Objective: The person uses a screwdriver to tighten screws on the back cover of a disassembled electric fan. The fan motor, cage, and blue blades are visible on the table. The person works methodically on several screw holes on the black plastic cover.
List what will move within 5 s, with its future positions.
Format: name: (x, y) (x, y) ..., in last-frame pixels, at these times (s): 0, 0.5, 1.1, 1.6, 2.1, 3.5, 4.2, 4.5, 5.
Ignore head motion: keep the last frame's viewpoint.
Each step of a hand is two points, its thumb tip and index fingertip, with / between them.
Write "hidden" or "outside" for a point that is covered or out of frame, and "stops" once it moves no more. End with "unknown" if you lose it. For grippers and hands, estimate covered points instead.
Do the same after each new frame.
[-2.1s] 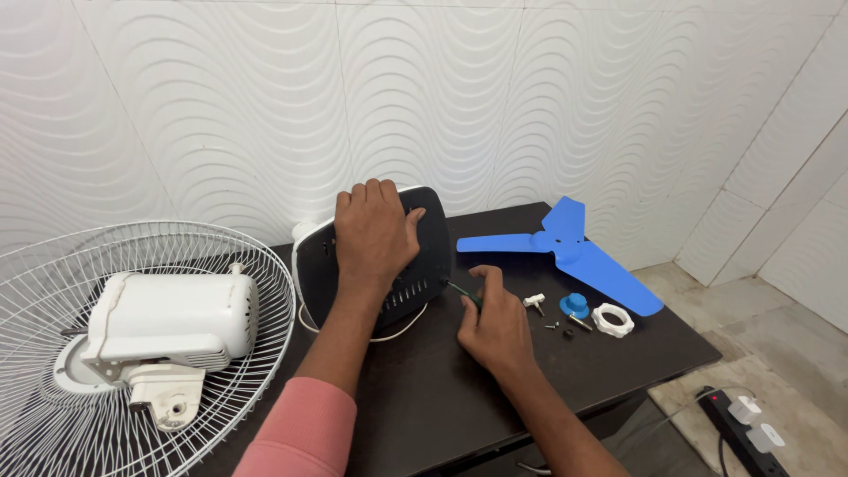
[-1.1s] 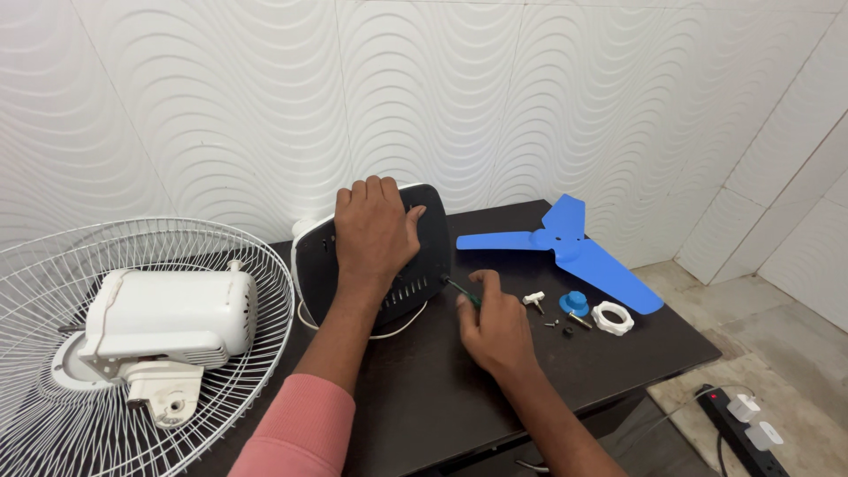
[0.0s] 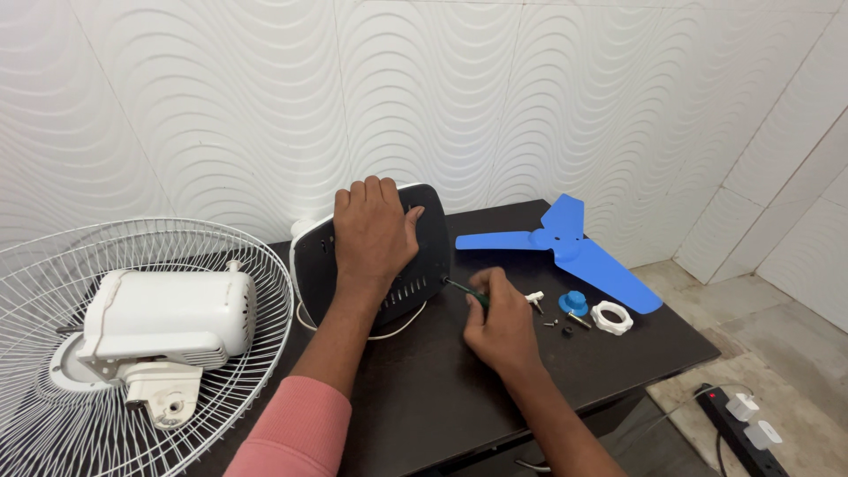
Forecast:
green-handled screwdriver: (477, 297) (484, 294) (495, 292) (496, 291) (501, 282) (397, 269) (380, 266) (377, 266) (366, 256)
fan base with black cover: (372, 260) (372, 259) (366, 256) (366, 255) (369, 259) (427, 268) stops
left hand: (420, 211)/(387, 200) (435, 284)/(454, 212) (439, 270)/(442, 266) (436, 261)/(437, 247) (412, 236)/(419, 197) (361, 240)/(341, 206) (353, 239)/(345, 206) stops
right hand: (471, 296)/(477, 283) (473, 290)/(479, 287) (483, 286)/(487, 287) (485, 284)/(488, 281) (496, 278)/(490, 275) (390, 266)/(386, 245) (373, 263)/(372, 244) (369, 263)/(367, 244) (372, 246)/(387, 284)

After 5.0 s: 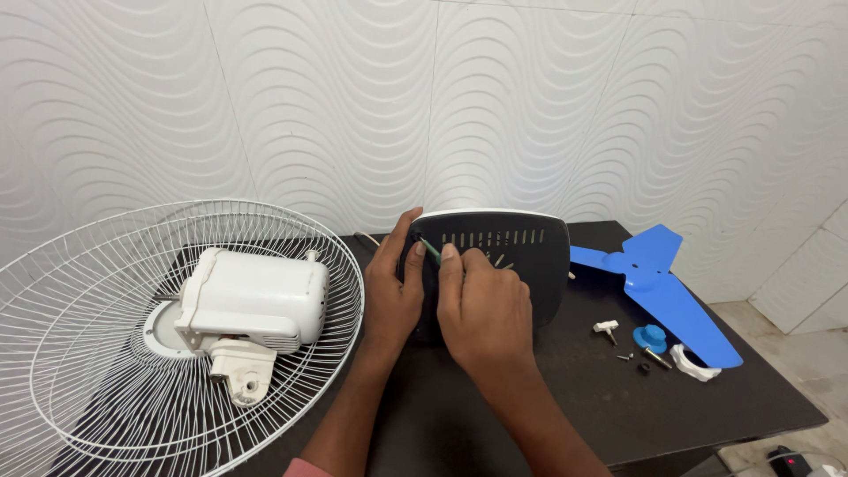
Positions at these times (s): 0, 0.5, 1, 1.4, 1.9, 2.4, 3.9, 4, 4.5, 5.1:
green-handled screwdriver: (439, 258) (441, 268) (439, 266) (442, 275) (453, 272) (455, 274) (440, 269) (440, 269) (441, 270) (447, 266)
left hand: (420, 240)/(415, 206) (421, 244)/(414, 209) (422, 246)/(416, 207) (426, 249)/(415, 204) (431, 252)/(417, 215) (430, 251)/(423, 223) stops
right hand: (447, 250)/(456, 290) (435, 273)/(448, 264) (429, 271)/(443, 252) (434, 276)/(440, 254) (445, 273)/(446, 255) (445, 272)/(444, 258) (428, 262)/(448, 238) (439, 256)/(455, 237) (436, 273)/(463, 225) (461, 249)/(457, 301)

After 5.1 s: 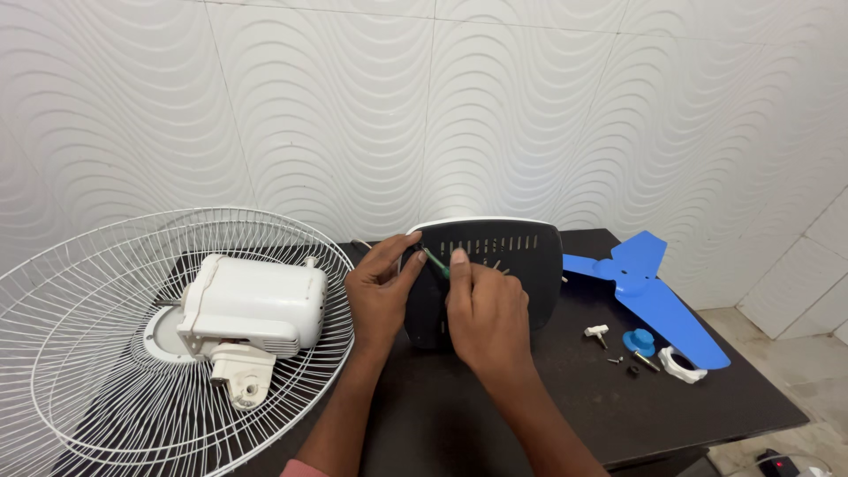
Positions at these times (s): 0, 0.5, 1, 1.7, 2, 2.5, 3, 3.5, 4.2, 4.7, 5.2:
green-handled screwdriver: (444, 270) (442, 274) (433, 274) (440, 275) (453, 280) (461, 283) (449, 283) (441, 276) (453, 283) (438, 284) (435, 270)
right hand: (458, 254)/(454, 305) (431, 273)/(450, 295) (417, 270)/(434, 251) (435, 283)/(459, 243) (443, 273)/(458, 256) (448, 261)/(446, 266) (435, 271)/(451, 309) (432, 276)/(438, 264) (461, 269)/(444, 311) (429, 286)/(439, 283) (444, 267)/(448, 311)

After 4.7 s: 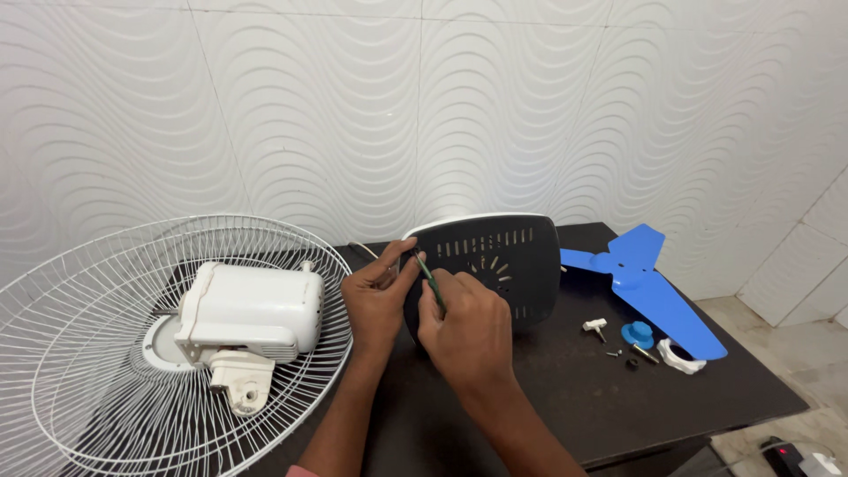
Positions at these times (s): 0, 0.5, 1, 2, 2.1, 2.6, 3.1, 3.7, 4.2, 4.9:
right hand: (425, 287)/(435, 284) (439, 268)/(445, 312) (426, 286)/(427, 256) (427, 285)/(436, 264) (430, 287)/(434, 265) (430, 282)/(432, 269) (433, 276)/(432, 272) (435, 276)/(444, 310) (420, 281)/(436, 263) (421, 287)/(426, 261)

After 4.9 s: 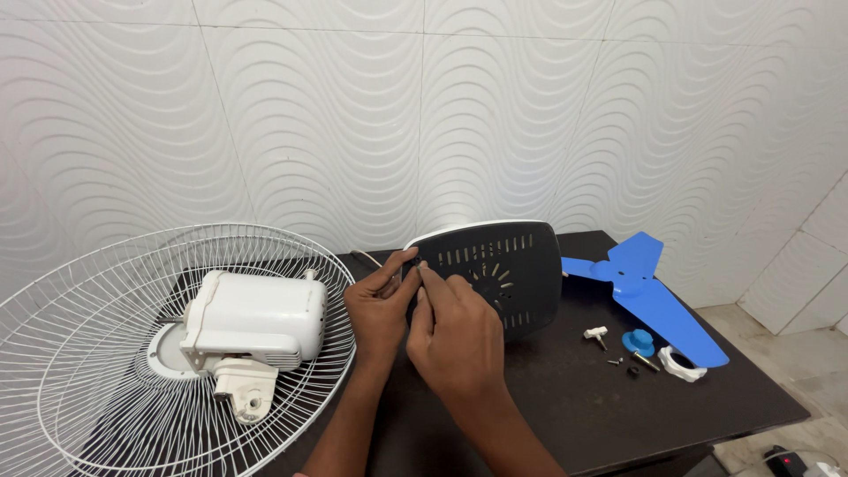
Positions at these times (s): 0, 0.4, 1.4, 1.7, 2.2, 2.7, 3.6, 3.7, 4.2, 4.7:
right hand: (420, 294)/(425, 268) (432, 284)/(442, 320) (435, 279)/(436, 316) (440, 285)/(418, 312) (420, 293)/(421, 301) (428, 288)/(428, 265) (441, 284)/(449, 252) (431, 292)/(447, 250) (433, 296)/(432, 287) (442, 284)/(422, 284)

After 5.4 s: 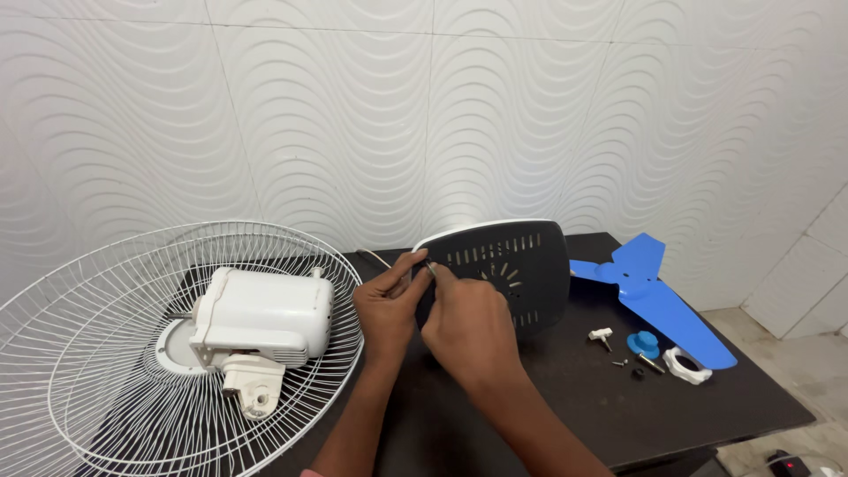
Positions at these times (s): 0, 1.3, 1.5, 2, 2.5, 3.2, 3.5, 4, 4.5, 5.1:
green-handled screwdriver: (432, 273) (447, 302) (451, 299) (444, 283) (443, 285) (450, 289) (443, 295) (459, 298) (457, 295) (439, 277)
right hand: (438, 293)/(440, 269) (438, 300)/(433, 272) (440, 291)/(433, 262) (453, 286)/(437, 278) (452, 287)/(434, 285) (445, 286)/(438, 263) (440, 293)/(437, 272) (451, 287)/(448, 280) (449, 287)/(448, 283) (450, 274)/(450, 289)

